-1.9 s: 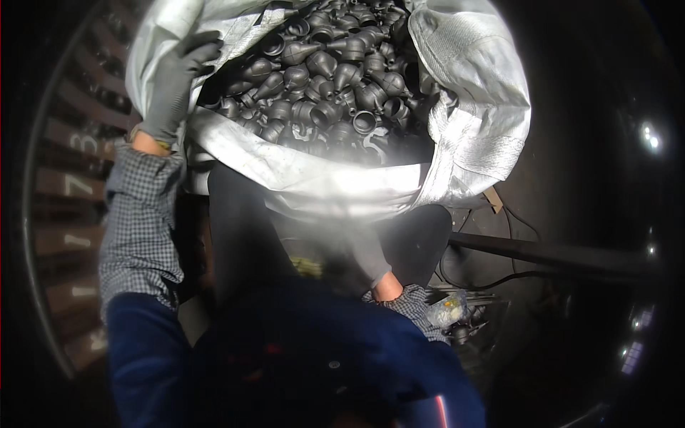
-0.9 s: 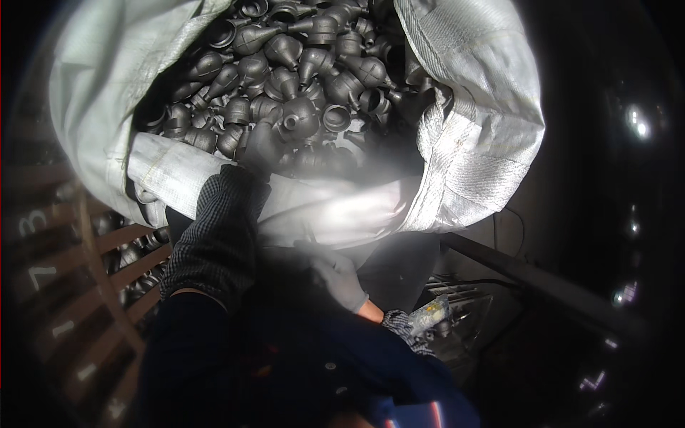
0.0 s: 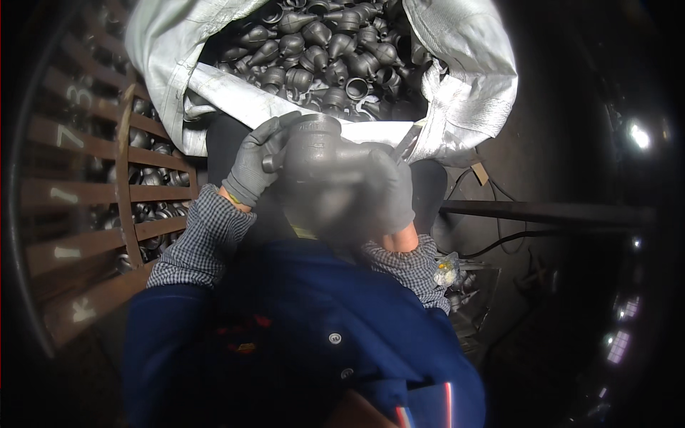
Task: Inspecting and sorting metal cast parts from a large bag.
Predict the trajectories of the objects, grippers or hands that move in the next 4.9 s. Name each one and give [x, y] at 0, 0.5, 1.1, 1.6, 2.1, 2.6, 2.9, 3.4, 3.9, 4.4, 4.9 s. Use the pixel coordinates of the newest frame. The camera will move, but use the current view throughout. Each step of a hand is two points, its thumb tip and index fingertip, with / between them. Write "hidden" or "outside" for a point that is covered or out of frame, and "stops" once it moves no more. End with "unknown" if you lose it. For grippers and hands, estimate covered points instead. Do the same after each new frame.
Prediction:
dark gray cast metal fitting: [317, 153] [312, 159] [295, 143] [309, 158] [307, 150] [324, 148] [327, 162] [319, 170] [282, 155] hidden hidden
thin metal scraping blade: [406, 142] [365, 158] [316, 179] [370, 171] [385, 176] [387, 174] [387, 176] [390, 178] [369, 171] [352, 175] hidden
left hand: [273, 126]/[297, 120] [288, 140]/[312, 137] [268, 124]/[288, 114] [286, 134]/[291, 93] [278, 125]/[285, 102] [291, 141]/[303, 113] [298, 147]/[308, 122] [295, 139]/[299, 136] [269, 132]/[268, 121] unknown
right hand: [373, 153]/[357, 160] [328, 189]/[340, 161] [326, 209]/[333, 176] [334, 203]/[332, 175] [344, 188]/[346, 163] [367, 185]/[350, 172] [377, 180]/[351, 192] [370, 183]/[348, 185] [359, 183]/[336, 190] [340, 188]/[326, 188] [333, 199]/[325, 181]

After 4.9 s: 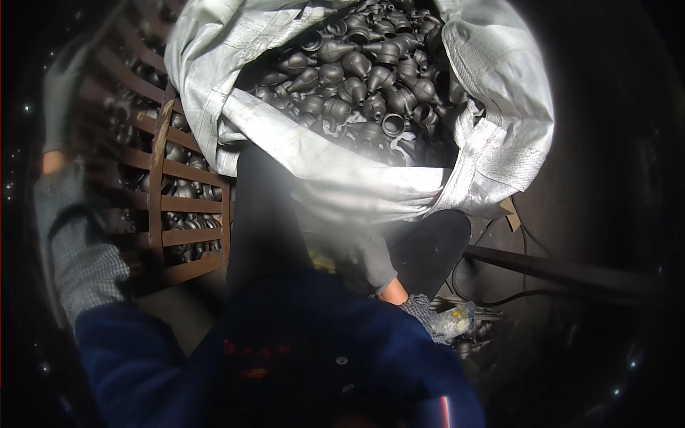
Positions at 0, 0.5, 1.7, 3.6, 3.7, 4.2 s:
dark gray cast metal fitting: hidden hidden hidden [334, 213] [330, 198] [341, 200]
thin metal scraping blade: hidden hidden hidden [403, 193] [418, 206] [399, 218]
left hand: [90, 53]/[92, 43] [332, 138]/[331, 136] [317, 133]/[316, 128] [318, 171]/[340, 177] [307, 161]/[327, 166] [320, 180]/[339, 177]
right hand: [351, 239]/[347, 221] [354, 231]/[343, 222] [350, 241]/[342, 231] [360, 221]/[355, 201] [378, 210]/[379, 189] [368, 227]/[377, 199]

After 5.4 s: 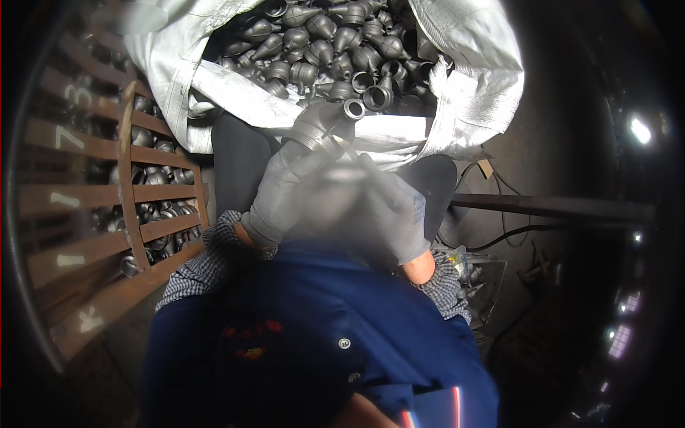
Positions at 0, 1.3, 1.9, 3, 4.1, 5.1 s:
dark gray cast metal fitting: [324, 125] [318, 132] [319, 132] [317, 138] [317, 138] [327, 157]
thin metal scraping blade: [349, 151] [341, 156] [346, 152] [344, 155] [347, 154] [392, 156]
left hand: [319, 157]/[327, 133] [320, 160]/[324, 142] [322, 159]/[327, 141] [322, 164]/[327, 144] [325, 162]/[329, 141] [324, 161]/[329, 149]

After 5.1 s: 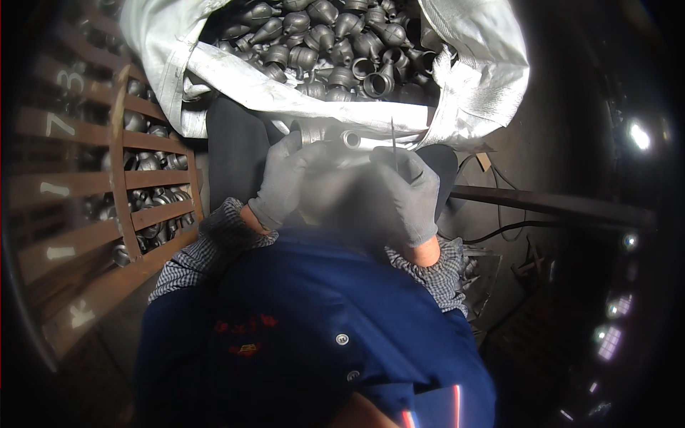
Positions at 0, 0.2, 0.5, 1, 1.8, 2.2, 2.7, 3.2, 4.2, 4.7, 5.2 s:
dark gray cast metal fitting: [326, 142] [329, 146] [332, 144] [338, 148] [349, 138] [349, 146] [340, 153] [336, 151] [309, 134] [352, 133] [363, 127]
thin metal scraping blade: [394, 143] [403, 141] [399, 138] [380, 142] [431, 140] [417, 147] [406, 149] [406, 152] [383, 134] [400, 156] [403, 149]
left hand: [323, 147]/[329, 135] [318, 150]/[325, 136] [327, 150]/[333, 136] [340, 165]/[345, 148] [315, 131]/[327, 122] [317, 128]/[320, 119] [311, 122]/[318, 128] [307, 124]/[314, 122] [285, 103]/[284, 92] [265, 100]/[281, 92] [323, 149]/[343, 127]
right hand: [379, 170]/[377, 150] [377, 168]/[378, 139] [372, 169]/[374, 132] [356, 173]/[362, 135] [401, 147]/[397, 130] [390, 159]/[383, 142] [387, 156]/[369, 153] [390, 163]/[367, 151] [372, 149]/[348, 139] [380, 173]/[365, 151] [383, 168]/[366, 141]

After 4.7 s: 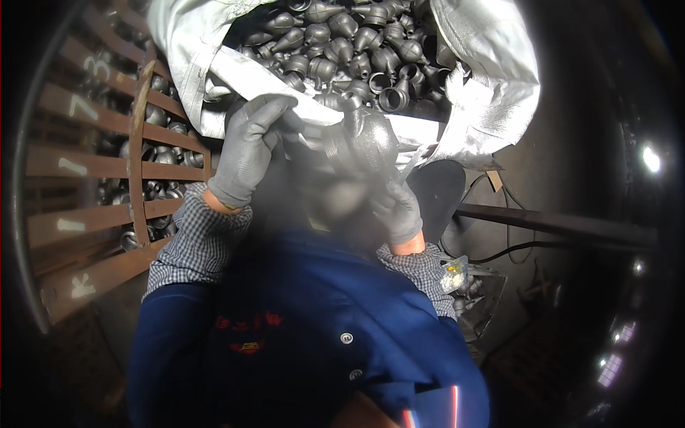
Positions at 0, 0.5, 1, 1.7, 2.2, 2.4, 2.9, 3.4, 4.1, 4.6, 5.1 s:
dark gray cast metal fitting: [362, 142] [373, 138] [341, 122] [338, 126] stops
thin metal scraping blade: [408, 168] [411, 161] [405, 148] [356, 157] [353, 152] [354, 157] [352, 165] [357, 157] [353, 152] [359, 164] [353, 151]
left hand: [280, 105]/[296, 99] [332, 155]/[353, 136] [325, 154]/[343, 120] [330, 167]/[342, 139] [331, 155]/[341, 131] [329, 150]/[342, 132] [325, 154]/[337, 129] [335, 165]/[347, 137] [334, 161]/[345, 133] [339, 163]/[350, 150] [334, 161]/[347, 135]
right hand: [387, 184]/[375, 161] [390, 178]/[376, 152] [408, 176]/[410, 151] [386, 184]/[373, 156] [378, 190]/[366, 155] [375, 196]/[362, 158] [385, 202]/[373, 172] [391, 195]/[378, 164] [385, 190]/[371, 158] [388, 188]/[373, 164] [377, 191]/[366, 156]

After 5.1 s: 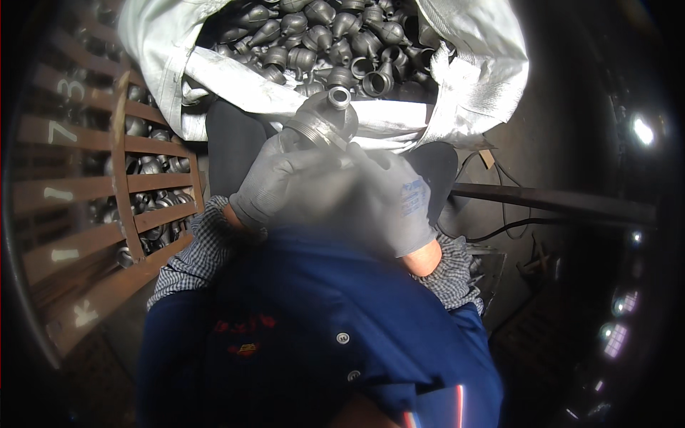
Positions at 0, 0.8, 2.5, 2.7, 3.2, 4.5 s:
dark gray cast metal fitting: [324, 122] [324, 124] [325, 123] [322, 128] [328, 135] [321, 128]
thin metal scraping blade: [339, 143] [340, 146] [344, 158] [346, 163] [400, 146] [360, 139]
left hand: [320, 156]/[332, 126] [316, 159]/[327, 127] [314, 147]/[326, 121] [297, 129]/[319, 116] [324, 146]/[328, 129] [320, 158]/[322, 133]
right hand: [367, 182]/[353, 147] [376, 181]/[358, 150] [378, 184]/[363, 155] [375, 193]/[364, 163] [389, 174]/[380, 155] [356, 181]/[345, 154]

